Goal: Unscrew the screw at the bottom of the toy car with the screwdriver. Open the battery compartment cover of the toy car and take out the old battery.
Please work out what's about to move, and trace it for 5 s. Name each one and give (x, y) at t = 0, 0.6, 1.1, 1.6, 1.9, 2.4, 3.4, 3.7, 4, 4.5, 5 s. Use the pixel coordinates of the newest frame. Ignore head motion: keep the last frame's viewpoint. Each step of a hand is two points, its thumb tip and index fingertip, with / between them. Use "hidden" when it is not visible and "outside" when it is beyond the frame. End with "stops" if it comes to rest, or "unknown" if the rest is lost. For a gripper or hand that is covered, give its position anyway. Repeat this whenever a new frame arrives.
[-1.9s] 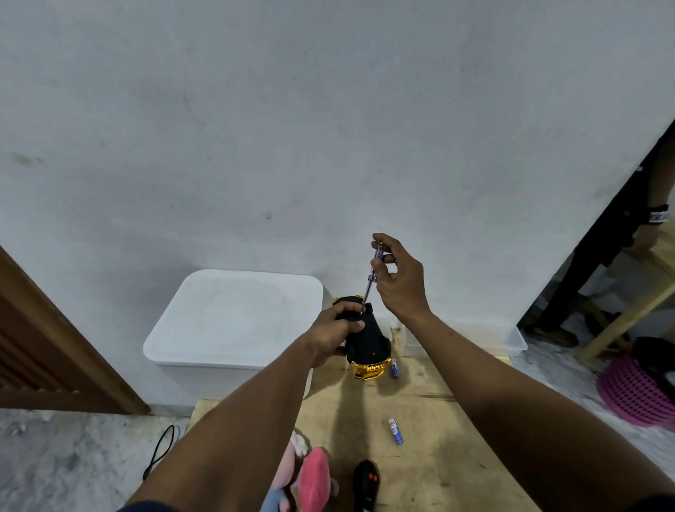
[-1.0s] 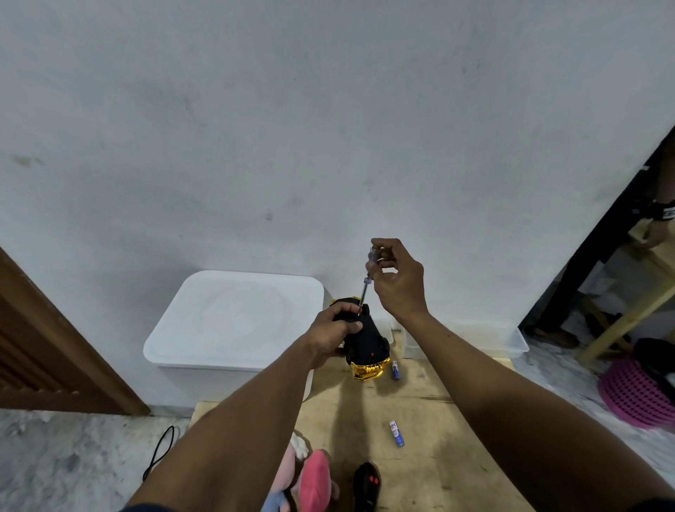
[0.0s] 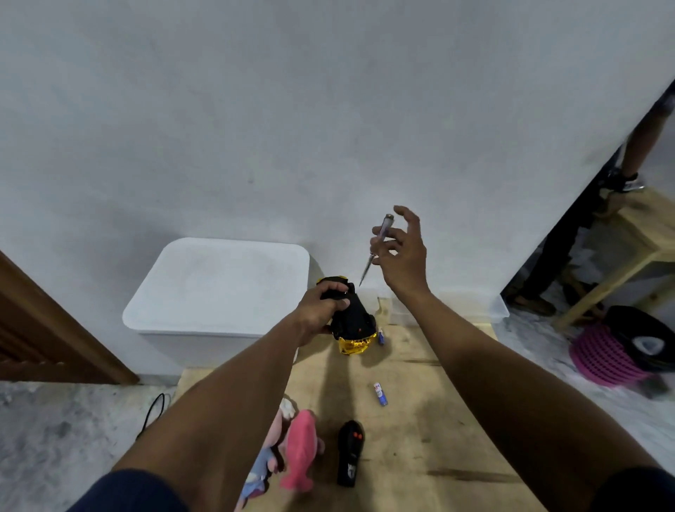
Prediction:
black and yellow toy car: (348, 317) (368, 355) (370, 346) (367, 331) (364, 331) (363, 346) (369, 336) (367, 334) (372, 338) (371, 334) (369, 331)
clear-handled screwdriver: (376, 248) (432, 396) (437, 406) stops
black battery cover: (349, 312) (369, 350) (372, 341) (366, 322) (367, 319) (416, 417) (414, 427) stops
blue and white battery: hidden hidden hidden hidden (354, 318) (362, 333) (369, 321) (365, 322) (365, 325) (368, 322) (366, 317)
blue and white battery: hidden hidden hidden hidden hidden (363, 340) (369, 328) (367, 330) (369, 331) (371, 330) (368, 326)
blue and white battery: hidden hidden hidden hidden hidden (364, 347) (373, 336) (370, 338) (372, 336) stops
left hand: (346, 305)/(349, 291) (367, 343)/(370, 329) (366, 333)/(364, 311) (342, 306)/(359, 296) (341, 309)/(355, 295) (345, 324)/(356, 309) (357, 314)/(361, 297) (353, 318)/(350, 291) (349, 308)/(357, 302) (357, 316)/(360, 296) (353, 315)/(356, 294)
right hand: (377, 240)/(392, 211) (424, 393)/(424, 372) (388, 323)/(384, 310) (365, 315)/(361, 309) (377, 312)/(374, 307) (425, 405)/(415, 405) (376, 324)/(376, 315) (367, 327)/(370, 320) (369, 325)/(369, 315) (371, 320)/(374, 316) (371, 313)/(376, 308)

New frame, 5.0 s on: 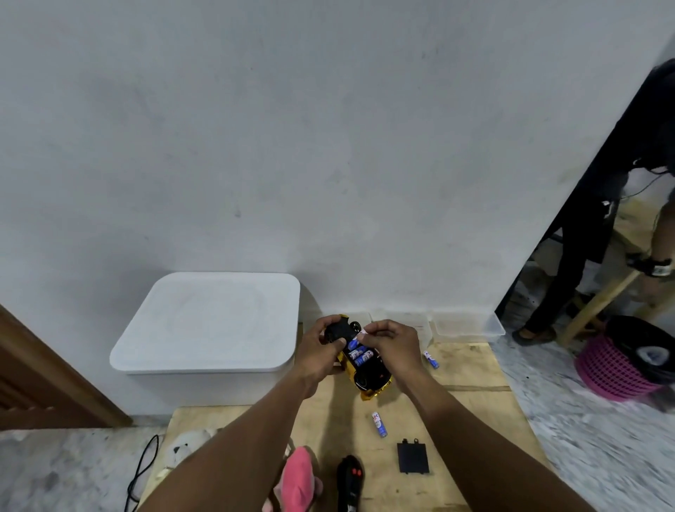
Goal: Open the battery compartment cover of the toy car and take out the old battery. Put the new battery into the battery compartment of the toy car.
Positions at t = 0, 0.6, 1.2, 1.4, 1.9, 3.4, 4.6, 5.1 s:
black and yellow toy car: (360, 357) (360, 357) (359, 363) (360, 366) (359, 361) (348, 404) (347, 371) (347, 371)
blue and white battery: (355, 342) hidden hidden hidden hidden (412, 363) hidden hidden
blue and white battery: (359, 352) (360, 350) (360, 345) (373, 335) (395, 352) (415, 371) hidden hidden
blue and white battery: (364, 358) (363, 360) (363, 363) (363, 366) (365, 361) (421, 370) hidden hidden
left hand: (343, 341)/(345, 319) (344, 340)/(348, 317) (340, 347)/(343, 324) (340, 351)/(344, 327) (342, 346)/(347, 322) (338, 388)/(344, 367) (409, 336)/(409, 321) (461, 329)/(456, 315)
right hand: (361, 338)/(366, 333) (356, 356)/(363, 345) (367, 339)/(354, 342) (380, 325)/(369, 334) (384, 328)/(384, 337) (404, 353)/(399, 353) (458, 356)/(470, 360) (484, 337)/(486, 320)

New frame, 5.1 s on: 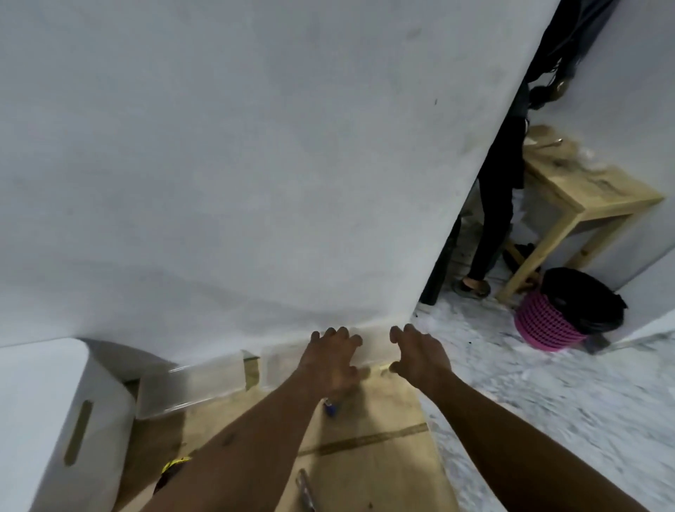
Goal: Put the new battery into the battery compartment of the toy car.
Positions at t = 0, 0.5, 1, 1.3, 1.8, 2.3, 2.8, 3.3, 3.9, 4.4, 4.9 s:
black and yellow toy car: (172, 473) (172, 473) (172, 473) (172, 473) (172, 473) (172, 473) (172, 473) (172, 473) outside outside (174, 491)
clear plastic container lid: (374, 342) (375, 340) (373, 343) (377, 336) (354, 327) (375, 337) (376, 345) (368, 351) stops
left hand: (358, 365)/(357, 339) (360, 363)/(360, 342) (366, 366)/(358, 346) (357, 349)/(352, 338) (353, 328)/(357, 317) (354, 363)/(359, 345) (352, 368)/(358, 349) (305, 384)/(312, 370) (175, 499)/(173, 467) (165, 503)/(170, 500) (161, 466)/(168, 457)
right hand: (393, 364)/(396, 340) (395, 359)/(378, 335) (402, 357)/(386, 343) (396, 355)/(402, 333) (360, 347)/(359, 344) (390, 352)/(383, 344) (406, 373)/(394, 353) (398, 378)/(384, 359) (275, 501)/(271, 480) outside/(239, 509) (240, 430)/(255, 420)

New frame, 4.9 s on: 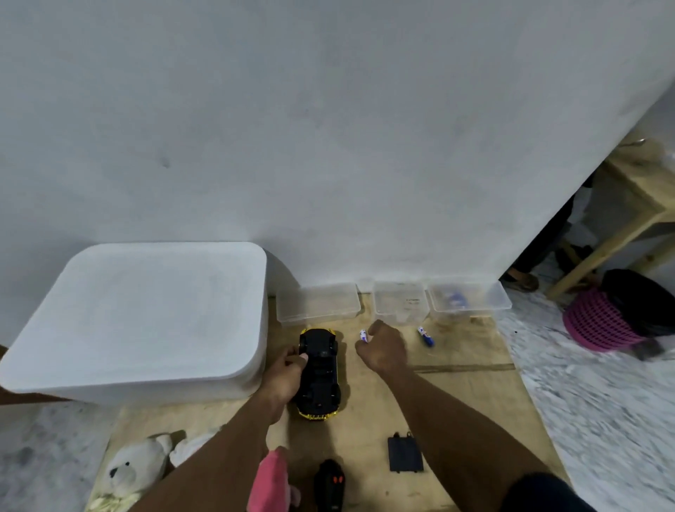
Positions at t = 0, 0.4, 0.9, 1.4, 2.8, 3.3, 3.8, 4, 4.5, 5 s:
black and yellow toy car: (317, 373) (318, 367) (342, 359) (346, 357) (368, 355) (362, 349) (360, 355) (359, 356) (354, 359) (355, 362)
blue and white battery: (364, 337) (383, 345) hidden hidden hidden hidden (367, 315) (364, 317) (354, 332) (345, 347)
blue and white battery: (425, 337) (425, 337) (424, 334) (418, 348) (362, 334) (356, 326) (352, 332) (348, 333) stops
left hand: (303, 355)/(305, 351) (304, 348)/(303, 345) (328, 342)/(329, 342) (328, 342)/(325, 311) (342, 332)/(344, 300) (334, 325)/(335, 295) (331, 329)/(329, 300) (332, 328)/(330, 300) (331, 329)/(331, 300) (328, 334)/(329, 305)
right hand: (359, 342)/(368, 337) (386, 337)/(376, 337) (418, 329)/(429, 341) (415, 351)/(416, 338) (377, 335)/(381, 332) (395, 313)/(381, 304) (361, 332)/(363, 316) (358, 338)/(362, 314) (344, 352)/(341, 342) (351, 348)/(341, 346)

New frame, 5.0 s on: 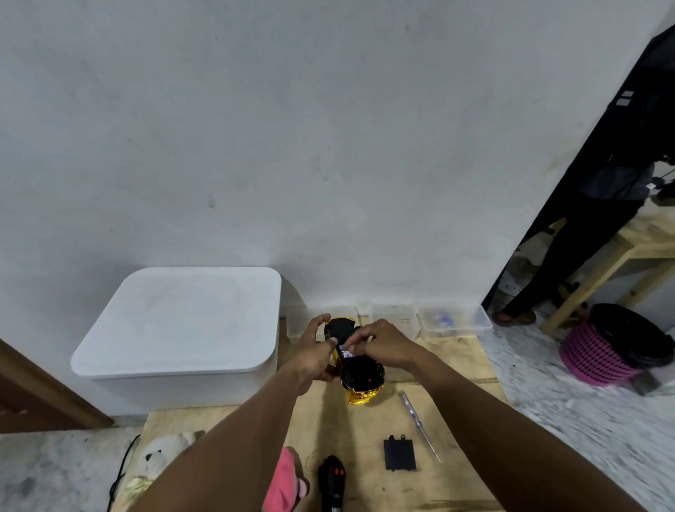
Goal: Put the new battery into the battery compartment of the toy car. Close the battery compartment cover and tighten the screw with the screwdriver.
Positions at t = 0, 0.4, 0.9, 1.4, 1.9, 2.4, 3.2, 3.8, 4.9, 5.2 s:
black and yellow toy car: (354, 360) (351, 351) (345, 342) (342, 338) (346, 345) (345, 354) (338, 366) (347, 365) (345, 356) (342, 356)
black battery cover: (400, 454) (400, 454) (400, 454) (400, 454) (400, 454) (400, 454) (385, 371) (348, 354) (344, 350) (343, 349)
blue and white battery: hidden (354, 343) (351, 340) (345, 339) (347, 348) (346, 357) (340, 368) hidden hidden hidden
blue and white battery: (346, 352) (350, 342) (344, 335) (341, 333) (345, 341) (344, 349) (338, 360) hidden hidden hidden
blue and white battery: (347, 338) (346, 337) (341, 330) (337, 327) (343, 333) (343, 342) (336, 353) hidden hidden hidden
left hand: (332, 340)/(333, 316) (328, 336)/(327, 312) (322, 332)/(317, 309) (319, 330)/(318, 305) (325, 330)/(324, 306) (324, 336)/(326, 312) (317, 344)/(320, 320) (327, 342)/(332, 316) (339, 343)/(335, 310) (340, 341)/(334, 309)
right hand: (351, 350)/(343, 347) (357, 331)/(357, 309) (355, 330)/(361, 319) (353, 332)/(358, 319) (357, 344)/(361, 336) (388, 401)/(388, 393) (398, 370)/(391, 364) (361, 341)/(352, 341) (347, 337)/(346, 331) (348, 337)/(346, 333)

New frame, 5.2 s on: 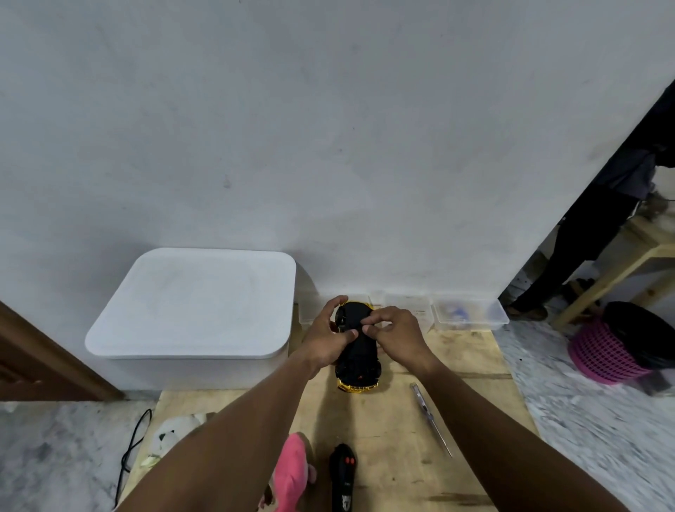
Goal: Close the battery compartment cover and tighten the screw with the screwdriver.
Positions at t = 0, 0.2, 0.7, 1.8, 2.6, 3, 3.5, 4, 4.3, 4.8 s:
black and yellow toy car: (358, 346) (355, 349) (361, 350) (366, 321) (366, 322) (362, 328) (357, 334) (355, 333) (357, 332) (350, 325)
clear-handled screwdriver: (430, 418) (430, 418) (430, 418) (397, 252) (384, 251) (377, 262) (371, 277) (370, 276) (367, 272) (359, 266)
black battery cover: (359, 340) (357, 343) (361, 343) (369, 315) (367, 317) (364, 323) (359, 331) (357, 330) (358, 328) (351, 321)
left hand: (356, 331)/(350, 298) (356, 333)/(357, 298) (353, 332)/(362, 322) (357, 303)/(376, 292) (355, 304)/(374, 293) (352, 308)/(369, 298) (348, 316)/(365, 306) (345, 315)/(362, 305) (347, 314)/(365, 304) (340, 308)/(357, 297)
right hand: (363, 328)/(362, 323) (363, 328)/(363, 326) (375, 325)/(374, 320) (392, 263)/(415, 210) (387, 263)/(391, 202) (377, 264)/(383, 217) (371, 258)/(376, 233) (373, 258)/(377, 237) (366, 253)/(370, 231) (357, 254)/(363, 231)

